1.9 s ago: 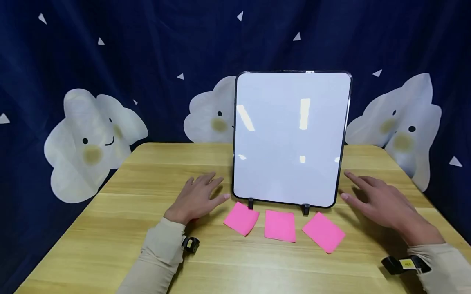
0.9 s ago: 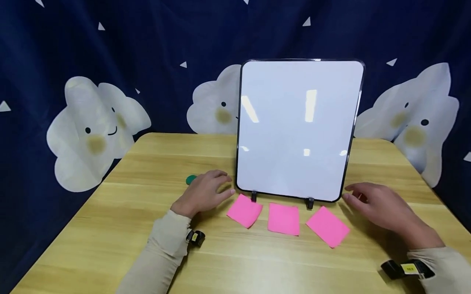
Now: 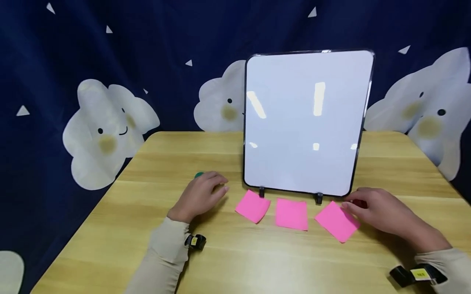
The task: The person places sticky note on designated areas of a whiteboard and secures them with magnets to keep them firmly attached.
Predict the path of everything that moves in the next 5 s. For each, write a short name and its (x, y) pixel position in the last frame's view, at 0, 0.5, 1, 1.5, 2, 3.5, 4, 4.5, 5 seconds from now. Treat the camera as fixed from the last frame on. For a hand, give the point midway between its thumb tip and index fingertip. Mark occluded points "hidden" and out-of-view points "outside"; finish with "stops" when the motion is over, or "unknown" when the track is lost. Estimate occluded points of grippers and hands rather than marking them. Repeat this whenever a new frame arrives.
pink sticky note: (338, 221) (338, 219) (343, 218) (342, 218) (341, 221) (337, 207) (338, 204) (339, 205) (339, 201)
left hand: (226, 186) (211, 181) (210, 185) stops
right hand: (342, 207) (342, 208) (344, 207) (344, 208) (348, 210) (350, 199) (353, 195) stops

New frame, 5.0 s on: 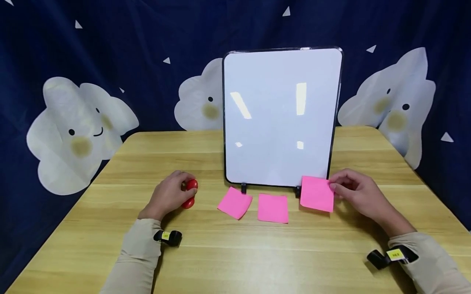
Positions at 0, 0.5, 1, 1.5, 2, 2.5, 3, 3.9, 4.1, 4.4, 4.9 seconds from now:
pink sticky note: (317, 194) (318, 190) (318, 187) (321, 179) (318, 171) (317, 165) (320, 158) (321, 149) (320, 147) (319, 146) (321, 141)
red round magnet: (192, 185) (192, 185) (192, 185) (192, 182) (193, 182) (193, 182) (193, 183) (194, 179) (194, 176) stops
left hand: (193, 186) (193, 186) (193, 186) (193, 184) (193, 185) (194, 185) (194, 185) (195, 180) (194, 178) stops
right hand: (330, 185) (330, 182) (328, 181) (332, 173) (330, 164) (327, 159) (330, 151) (333, 142) (331, 142) (331, 141) (334, 134)

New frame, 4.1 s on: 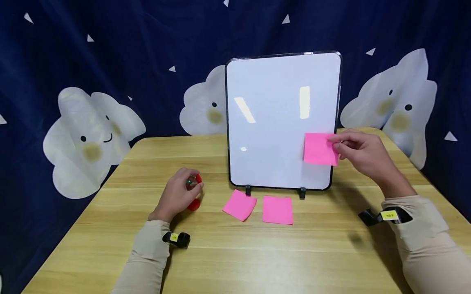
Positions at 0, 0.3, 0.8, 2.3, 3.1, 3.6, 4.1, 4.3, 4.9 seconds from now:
pink sticky note: (322, 149) (321, 148) (322, 142) (323, 140) (322, 140) (322, 140) (321, 139) (321, 138) (321, 135)
red round magnet: (199, 179) (199, 177) (199, 177) (219, 163) (234, 158) (243, 154) (252, 152) (257, 150) (271, 143)
left hand: (199, 180) (200, 179) (200, 178) (220, 163) (235, 158) (244, 155) (253, 153) (259, 151) (273, 143)
right hand: (332, 143) (332, 142) (334, 136) (332, 133) (331, 133) (332, 133) (331, 131) (331, 130) (333, 127)

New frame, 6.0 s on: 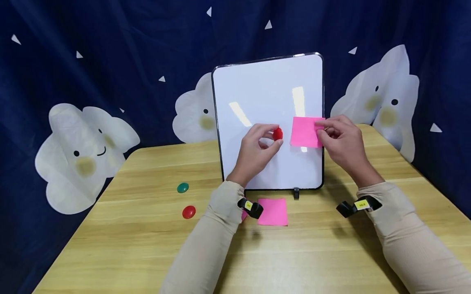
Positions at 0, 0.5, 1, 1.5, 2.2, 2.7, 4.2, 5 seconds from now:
red round magnet: (277, 134) (285, 130) (290, 123) (301, 120) (307, 118) stops
left hand: (280, 134) (288, 130) (293, 122) (303, 119) (310, 118) (310, 115) (294, 131) (275, 149)

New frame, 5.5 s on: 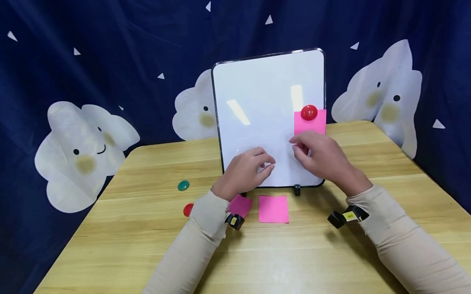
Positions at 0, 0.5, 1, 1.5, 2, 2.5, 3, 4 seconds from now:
left hand: (272, 167) (266, 180) (262, 190) (252, 200) (235, 197) (217, 192) (199, 188) (188, 203)
right hand: (293, 146) (276, 169) (265, 189) (267, 201) (268, 206) (269, 209) stops

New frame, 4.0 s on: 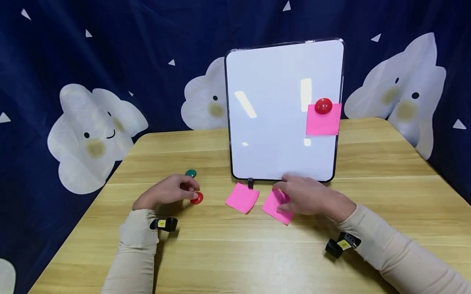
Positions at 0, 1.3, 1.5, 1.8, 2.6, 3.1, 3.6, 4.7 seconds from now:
red round magnet: (197, 198) (196, 198) (196, 198) (197, 197) (199, 193) (198, 193) (198, 192) (199, 185)
right hand: (276, 204) (279, 208) (279, 209) (277, 208) (271, 198) (273, 192) stops

